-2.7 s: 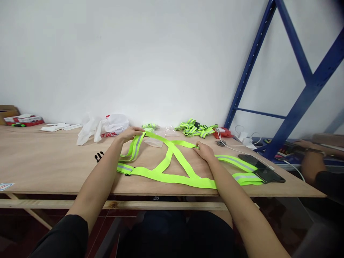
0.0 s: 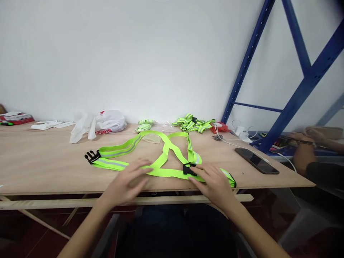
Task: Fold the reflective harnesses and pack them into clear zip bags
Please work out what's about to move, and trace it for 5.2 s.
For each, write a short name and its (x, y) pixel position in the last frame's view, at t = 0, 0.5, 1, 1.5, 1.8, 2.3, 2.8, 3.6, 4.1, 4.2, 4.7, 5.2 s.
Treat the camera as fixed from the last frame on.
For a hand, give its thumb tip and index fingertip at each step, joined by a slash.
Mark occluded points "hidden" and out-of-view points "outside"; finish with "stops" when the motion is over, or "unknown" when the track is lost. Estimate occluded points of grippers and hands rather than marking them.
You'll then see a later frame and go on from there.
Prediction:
neon green reflective harness: (167, 154) (165, 154) (166, 155) (166, 155) (166, 154) (166, 154) (166, 154) (174, 158) stops
left hand: (145, 179)/(154, 171) (97, 160)/(90, 153) (109, 166)/(112, 155) (112, 167)/(115, 158) (111, 168)/(115, 158) (113, 168)/(117, 160) (106, 153)/(104, 148) (173, 179)/(166, 171) (172, 182)/(168, 175) (172, 182)/(169, 175) (172, 181)/(172, 174) (172, 179)/(170, 173)
right hand: (191, 176)/(191, 169) (197, 175)/(195, 164) (196, 175)/(191, 170) (197, 175)/(196, 173) (197, 174)/(197, 174) (196, 175)/(195, 172) stops

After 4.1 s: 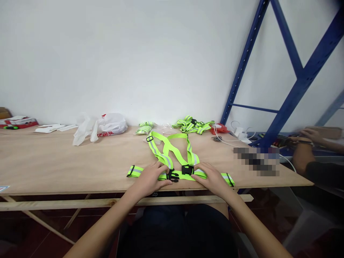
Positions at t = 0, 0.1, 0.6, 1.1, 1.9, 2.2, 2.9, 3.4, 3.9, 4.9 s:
left hand: (172, 182)/(168, 175) (172, 182)/(169, 175) (172, 181)/(171, 174) (172, 179)/(170, 173) (171, 175)/(168, 167) (172, 176)/(168, 166) (173, 180)/(169, 170) (173, 182)/(169, 172) (151, 181)/(153, 167) (137, 163)/(138, 160)
right hand: (193, 174)/(194, 171) (193, 174)/(194, 171) (193, 174)/(195, 172) (194, 175)/(195, 170) (192, 177)/(191, 169) (191, 178)/(190, 169) (189, 180)/(187, 173) (183, 182)/(182, 173) (205, 185)/(200, 173) (226, 168)/(218, 159)

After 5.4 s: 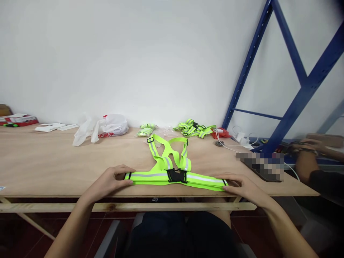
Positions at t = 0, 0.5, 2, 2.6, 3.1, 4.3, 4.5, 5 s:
neon green reflective harness: (173, 164) (174, 164) (180, 161) (181, 161) (179, 165) (178, 167) stops
left hand: (135, 180)/(137, 173) (147, 182)/(151, 171) (168, 203)/(172, 176) (189, 207)/(194, 180) (193, 213)/(194, 183) (192, 211)/(194, 184) (191, 209)/(193, 183) (191, 212)/(194, 187)
right hand: (221, 186)/(213, 178) (217, 188)/(211, 184) (224, 183)/(218, 181) (222, 184)/(215, 179) (197, 182)/(189, 171) (182, 149)/(183, 146) (184, 147)/(184, 145) (184, 144)/(185, 143)

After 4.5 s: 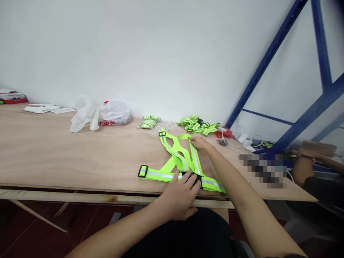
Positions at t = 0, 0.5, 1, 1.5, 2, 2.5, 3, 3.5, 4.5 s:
left hand: (200, 210)/(203, 183) (200, 212)/(204, 187) (202, 216)/(206, 190) (205, 216)/(208, 189) (205, 215)/(207, 187) (206, 213)/(209, 185) (208, 212)/(209, 181) (191, 173)/(196, 161) (169, 137)/(168, 133)
right hand: (188, 143)/(189, 141) (189, 141)/(190, 139) (191, 137)/(192, 135) (189, 132)/(188, 129) (177, 138)/(179, 136) (213, 169)/(218, 168) (242, 178)/(226, 172) (222, 181)/(221, 163) (185, 199)/(182, 181)

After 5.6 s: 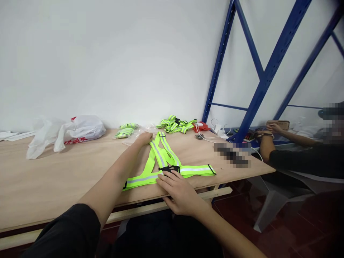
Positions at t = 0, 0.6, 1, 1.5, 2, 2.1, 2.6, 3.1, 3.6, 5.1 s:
neon green reflective harness: (164, 159) (162, 161) (161, 160) (161, 161) (163, 159) (163, 158) (164, 161) (164, 162) (160, 161) (154, 157)
left hand: (155, 140)/(154, 137) (133, 180)/(136, 167) (126, 190)/(131, 177) (147, 153)/(147, 146) (195, 171)/(194, 165) (195, 174)/(193, 167) (192, 184)/(188, 177) (184, 192)/(178, 182) (175, 198)/(175, 180) (157, 177)/(157, 171)
right hand: (165, 198)/(156, 184) (165, 199)/(156, 182) (164, 196)/(162, 174) (161, 198)/(160, 177) (168, 197)/(165, 189) (170, 200)/(163, 192) (204, 183)/(198, 170) (206, 180)/(202, 170) (181, 153)/(178, 143) (159, 167)/(153, 163)

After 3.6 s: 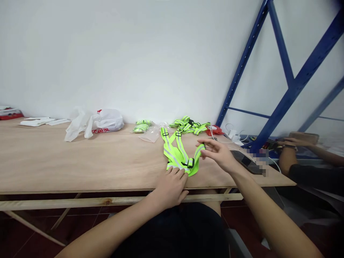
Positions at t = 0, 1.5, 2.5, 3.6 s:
neon green reflective harness: (177, 157) (171, 153) (172, 164) (172, 156)
left hand: (189, 192)/(189, 177) (173, 171)/(172, 166) (168, 189)/(172, 185) (172, 166)/(171, 167)
right hand: (200, 151)/(197, 142) (176, 162)/(170, 158) (184, 189)/(174, 178) (182, 168)/(175, 162)

